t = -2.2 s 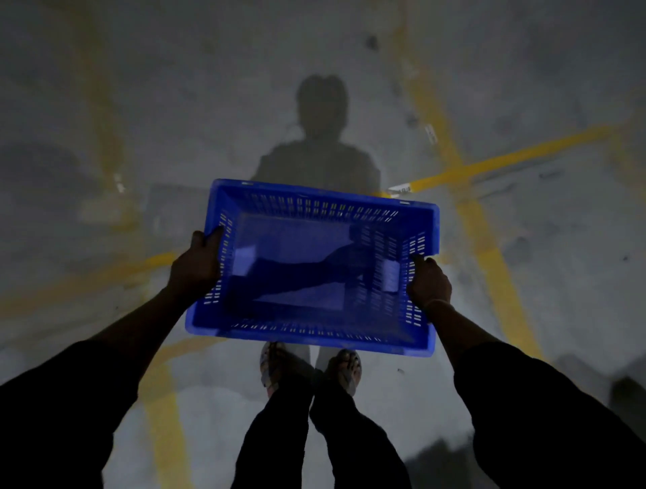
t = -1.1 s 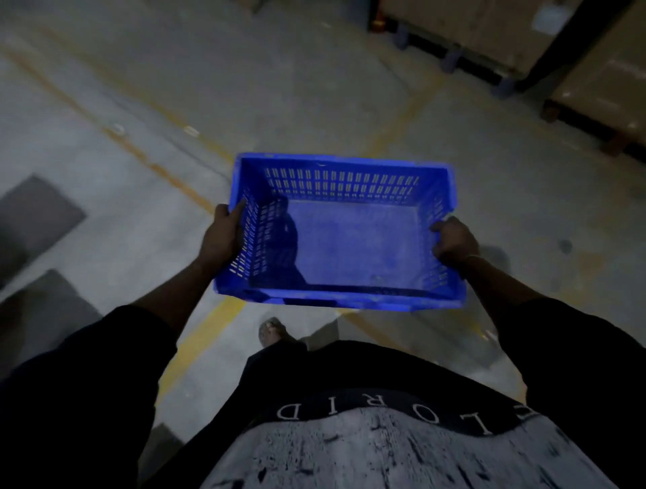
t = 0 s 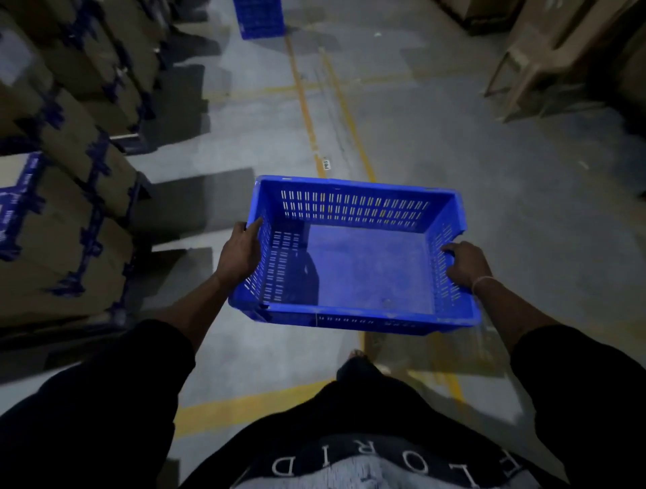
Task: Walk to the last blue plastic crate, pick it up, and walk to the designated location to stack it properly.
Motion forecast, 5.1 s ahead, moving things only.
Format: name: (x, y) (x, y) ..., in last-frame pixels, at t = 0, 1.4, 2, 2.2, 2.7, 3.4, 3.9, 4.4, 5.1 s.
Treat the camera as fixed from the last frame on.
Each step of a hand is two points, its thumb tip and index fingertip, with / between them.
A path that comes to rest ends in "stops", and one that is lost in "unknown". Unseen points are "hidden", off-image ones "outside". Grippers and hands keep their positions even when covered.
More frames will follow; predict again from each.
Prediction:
blue plastic crate with broken rim: (353, 257) (277, 55) outside outside outside outside outside outside outside
left hand: (266, 247)/(260, 219) (223, 55)/(217, 40) outside outside outside outside outside outside outside
right hand: (451, 273)/(447, 252) (330, 51)/(327, 45) outside outside outside outside outside outside outside

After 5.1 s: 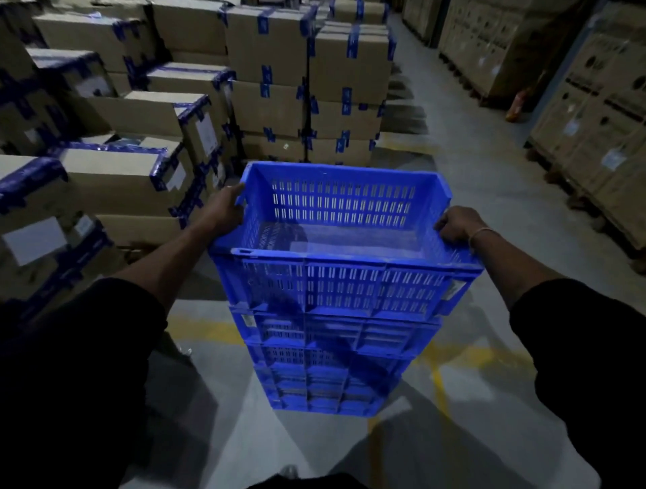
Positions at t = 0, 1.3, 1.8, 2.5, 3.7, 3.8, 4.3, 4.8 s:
left hand: (238, 207)/(245, 187) (263, 230)/(246, 192) (349, 249)/(337, 225) (392, 280)/(370, 266) (345, 277)/(318, 259) (315, 274)/(285, 257) (307, 271)/(283, 253) (189, 249)/(219, 257)
right hand: (442, 234)/(438, 231) (441, 253)/(445, 227) (438, 251)/(452, 229) (461, 279)/(435, 280) (383, 240)/(399, 254) (381, 241)/(398, 255) (305, 241)/(337, 247) (307, 241)/(338, 255)

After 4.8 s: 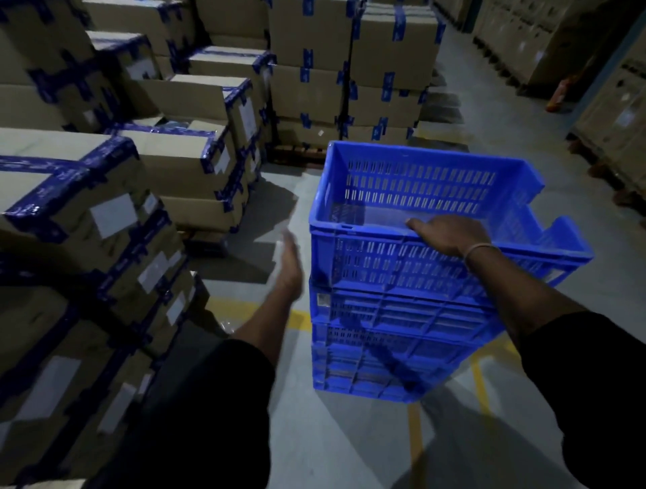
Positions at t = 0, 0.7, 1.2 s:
left hand: (290, 225)/(307, 235) (387, 214)/(359, 193) (383, 216)/(361, 192)
right hand: (407, 221)/(429, 237) (430, 222)/(439, 225) (535, 233)/(554, 210)

